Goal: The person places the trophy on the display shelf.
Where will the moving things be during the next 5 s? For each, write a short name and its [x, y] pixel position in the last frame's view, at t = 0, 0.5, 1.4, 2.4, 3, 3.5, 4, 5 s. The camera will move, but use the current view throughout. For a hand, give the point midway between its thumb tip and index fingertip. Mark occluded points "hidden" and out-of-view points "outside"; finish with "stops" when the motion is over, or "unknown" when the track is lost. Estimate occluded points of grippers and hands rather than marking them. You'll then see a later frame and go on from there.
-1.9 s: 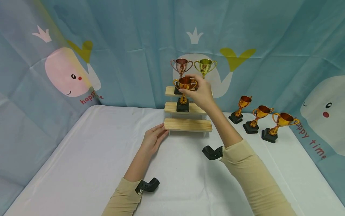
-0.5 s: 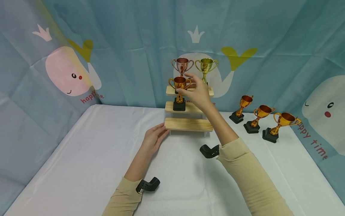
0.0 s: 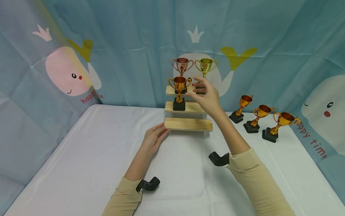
right hand: [187, 85] [197, 92] [229, 103] [259, 112] [278, 115] [288, 115] [292, 115] [282, 116]

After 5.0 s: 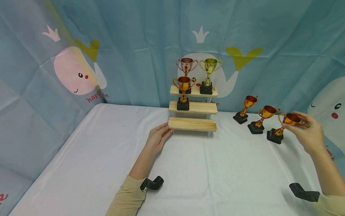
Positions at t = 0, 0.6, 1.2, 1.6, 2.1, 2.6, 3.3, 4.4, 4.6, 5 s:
orange-gold trophy with black base: [283, 127] [283, 128] [278, 128] [273, 127] [266, 124] [256, 120] [243, 112] [229, 101] [225, 99] [221, 96]
right hand: [288, 117] [289, 117] [282, 117] [278, 116] [270, 113] [259, 109] [244, 102] [229, 88] [225, 86] [220, 84]

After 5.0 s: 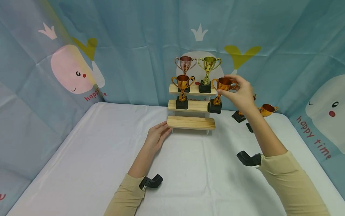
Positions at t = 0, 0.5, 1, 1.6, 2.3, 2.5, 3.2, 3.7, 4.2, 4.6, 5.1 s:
orange-gold trophy with black base: [219, 95] [214, 94] [209, 93] stops
right hand: [219, 82] [213, 81] [208, 79] [204, 80] [206, 81] [208, 81] [219, 86] [231, 91] [244, 96] [253, 99] [264, 102]

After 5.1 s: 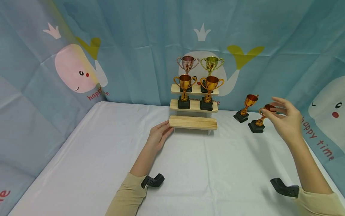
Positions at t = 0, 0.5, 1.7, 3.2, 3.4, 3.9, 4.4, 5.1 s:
orange-gold trophy with black base: [263, 118] [263, 118] [262, 118] [259, 116] [256, 116] [248, 116] [241, 116] [228, 114]
right hand: [267, 103] [271, 107] [264, 105] [261, 104] [259, 104] [251, 103] [241, 103] [228, 102]

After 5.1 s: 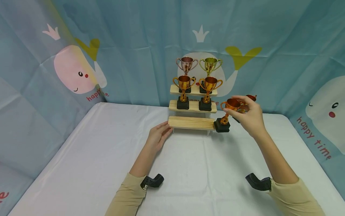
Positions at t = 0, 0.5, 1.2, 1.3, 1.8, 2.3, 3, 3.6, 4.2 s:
orange-gold trophy with black base: [227, 115] [217, 114] [206, 113] [205, 112] [197, 112] [190, 111] [185, 111] stops
right hand: [226, 103] [216, 102] [203, 100] [201, 100] [193, 101] [186, 100] [180, 99] stops

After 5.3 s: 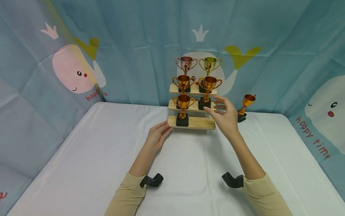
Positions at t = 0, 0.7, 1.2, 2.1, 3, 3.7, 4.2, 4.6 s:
right hand: [206, 102] [228, 102] [241, 102] [251, 98] [249, 96] [246, 99] stops

